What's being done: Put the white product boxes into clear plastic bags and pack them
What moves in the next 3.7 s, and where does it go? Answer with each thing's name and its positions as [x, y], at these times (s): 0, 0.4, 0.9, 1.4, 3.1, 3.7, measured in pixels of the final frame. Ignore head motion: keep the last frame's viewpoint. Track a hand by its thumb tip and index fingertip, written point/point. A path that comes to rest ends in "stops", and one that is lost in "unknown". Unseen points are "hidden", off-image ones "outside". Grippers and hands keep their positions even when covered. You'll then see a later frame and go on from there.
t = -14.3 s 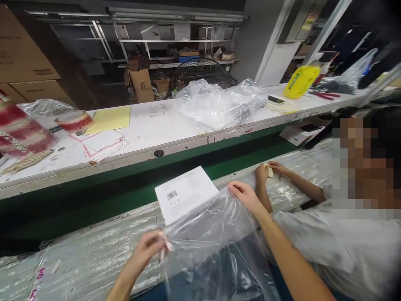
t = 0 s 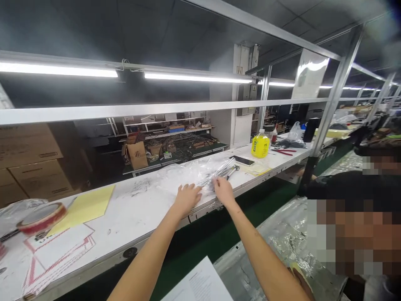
pile of clear plastic bags: [195, 176] [181, 180] [179, 184] [147, 193] [131, 201] [131, 201]
left hand: [200, 194]/[201, 189] [167, 197]/[169, 198] [167, 203]/[173, 191] [129, 213]/[140, 204] outside outside
right hand: [213, 179]/[213, 185] [183, 193]/[187, 202] [211, 181]/[215, 176] [179, 194]/[175, 194] outside outside

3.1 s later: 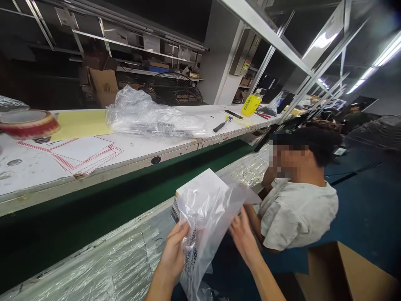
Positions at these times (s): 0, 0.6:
clear plastic bag: [210, 230] [182, 275]
left hand: [192, 226]/[193, 219] [119, 280]/[117, 271]
right hand: [233, 223]/[233, 208] [228, 232]/[229, 233]

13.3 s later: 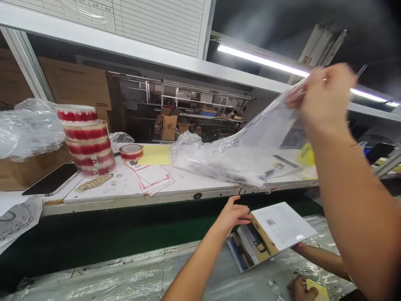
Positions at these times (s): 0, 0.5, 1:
white product box: [271, 234] [227, 250] [227, 250]
left hand: [250, 209]/[241, 198] [182, 216]/[202, 212] [196, 236]/[194, 234]

